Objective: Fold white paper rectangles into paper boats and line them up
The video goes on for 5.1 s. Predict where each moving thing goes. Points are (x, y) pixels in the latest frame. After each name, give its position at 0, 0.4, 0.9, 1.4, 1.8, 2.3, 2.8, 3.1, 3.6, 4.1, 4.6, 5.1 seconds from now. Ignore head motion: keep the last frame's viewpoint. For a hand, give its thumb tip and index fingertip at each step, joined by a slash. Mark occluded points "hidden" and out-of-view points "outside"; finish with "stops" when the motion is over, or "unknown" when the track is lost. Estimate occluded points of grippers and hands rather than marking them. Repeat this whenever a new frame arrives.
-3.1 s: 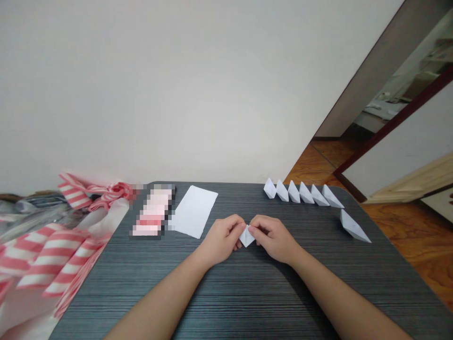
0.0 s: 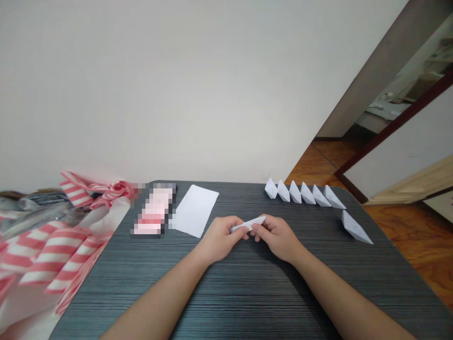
left hand: (246, 227)/(248, 236) (247, 228)/(248, 237) (248, 234)/(247, 246) (248, 228)/(248, 241) (247, 230)/(249, 238) (245, 227)/(246, 240) (248, 230)/(249, 241) (249, 230)/(248, 239) (245, 225)/(246, 228) (244, 226)/(246, 229) (244, 228)/(249, 233) (245, 226)/(245, 234)
right hand: (254, 226)/(253, 233) (254, 229)/(252, 237) (252, 229)/(251, 237) (256, 225)/(256, 234) (254, 227)/(253, 235) (263, 218)/(261, 233) (256, 225)/(258, 240) (253, 229)/(253, 239) stops

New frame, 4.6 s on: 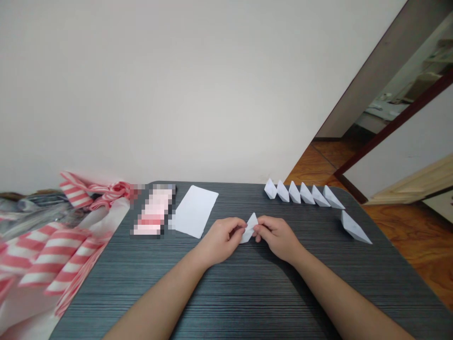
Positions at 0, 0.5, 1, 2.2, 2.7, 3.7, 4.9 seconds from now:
white paper boat: (249, 228) (247, 228) (246, 227) (244, 225) (244, 225) (244, 225) (247, 217)
left hand: (244, 229)/(248, 234) (244, 227)/(245, 235) (243, 229)/(248, 233) (243, 229)/(244, 235) (242, 229)/(243, 235) (244, 229)/(238, 235) (239, 225)/(243, 219)
right hand: (256, 227)/(256, 236) (255, 229)/(251, 231) (254, 229)/(252, 226) (253, 227)/(249, 229) (253, 229)/(249, 231) (253, 229)/(249, 233) (262, 224)/(255, 220)

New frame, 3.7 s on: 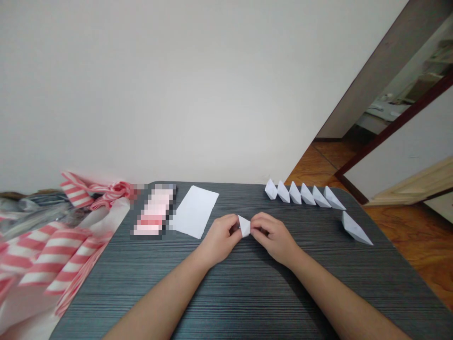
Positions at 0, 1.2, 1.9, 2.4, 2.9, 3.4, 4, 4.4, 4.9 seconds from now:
white paper boat: (244, 226) (247, 218) (337, 218) (344, 230) (341, 229) (339, 227) stops
left hand: (245, 229)/(239, 236) (239, 225)/(244, 220) (250, 237)/(248, 244) (250, 235)/(250, 241) (250, 235)/(249, 241) (249, 235)/(249, 241) (239, 226)/(240, 227) (213, 212)/(207, 202) (207, 208)/(205, 211)
right hand: (254, 230)/(249, 234) (263, 225)/(255, 221) (356, 235)/(350, 230) (359, 250)/(354, 243) (355, 248)/(350, 237) (351, 246)/(347, 238) (331, 252)/(325, 239) (245, 248)/(240, 217) unknown

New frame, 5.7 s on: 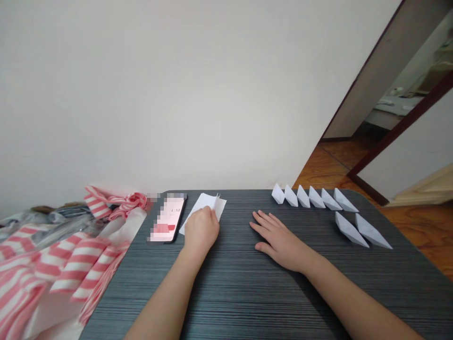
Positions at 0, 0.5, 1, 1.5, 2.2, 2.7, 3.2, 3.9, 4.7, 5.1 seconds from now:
white paper rectangle: (205, 212) (202, 209) (249, 218) (255, 223) (255, 230) (258, 226) (259, 226) (260, 231) (265, 247) (266, 249)
left hand: (214, 211)/(211, 218) (208, 207)/(205, 208) (233, 211)/(234, 213) (242, 219)/(244, 214) (244, 221)/(242, 213) (246, 221)/(246, 219) (246, 222)/(245, 225) (249, 227)/(249, 230) (253, 236)/(249, 244) (255, 238)/(252, 245)

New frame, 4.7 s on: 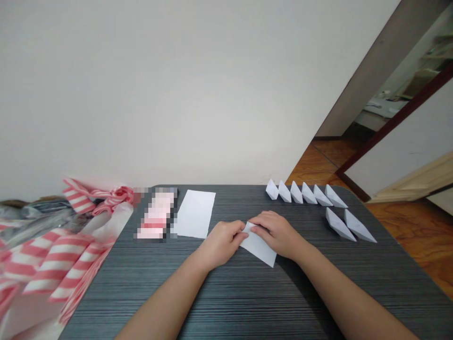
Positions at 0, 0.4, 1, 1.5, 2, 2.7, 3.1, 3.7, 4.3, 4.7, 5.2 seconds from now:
white paper rectangle: (258, 244) (259, 246) (260, 248) (257, 242) (256, 240) (254, 232) (249, 227) (247, 217) (250, 224) (254, 234) (251, 228)
left hand: (246, 234)/(242, 242) (248, 235)/(245, 242) (249, 237)/(244, 247) (245, 228)/(246, 237) (244, 225)/(243, 234) (242, 222)/(242, 229) (237, 217)/(238, 225) (236, 214)/(237, 222) (244, 225)/(241, 239) (247, 231)/(241, 245) (243, 225)/(242, 236)
right hand: (253, 229)/(248, 227) (253, 227)/(250, 230) (253, 227)/(249, 232) (256, 226)/(257, 236) (259, 225)/(257, 233) (261, 218)/(260, 228) (261, 224)/(265, 239) (261, 222)/(258, 236) (261, 221)/(264, 236) (264, 217)/(266, 230) (261, 222)/(264, 234)

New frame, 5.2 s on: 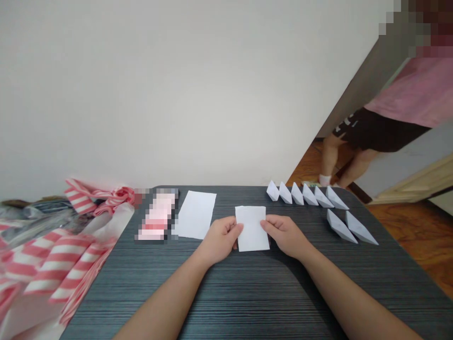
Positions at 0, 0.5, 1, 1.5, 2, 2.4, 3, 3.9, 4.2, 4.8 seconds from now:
white paper rectangle: (252, 229) (249, 232) (248, 229) (247, 229) (248, 228) (247, 234) (248, 239) (249, 242) (247, 245) (248, 236)
left hand: (244, 226)/(243, 237) (238, 220)/(244, 220) (241, 222)/(243, 222) (240, 222)/(242, 221) (240, 222)/(241, 220) (243, 224)/(243, 217) (246, 227)/(248, 235) (246, 229)/(249, 237) (248, 229)/(250, 237) (242, 223)/(242, 234)
right hand: (262, 222)/(265, 235) (262, 226)/(253, 223) (262, 225)/(252, 221) (258, 227)/(256, 232) (257, 228)/(253, 229) (256, 232)/(253, 234) (255, 231)/(253, 236) (255, 229)/(257, 241) (253, 231)/(254, 242) (259, 225)/(261, 238)

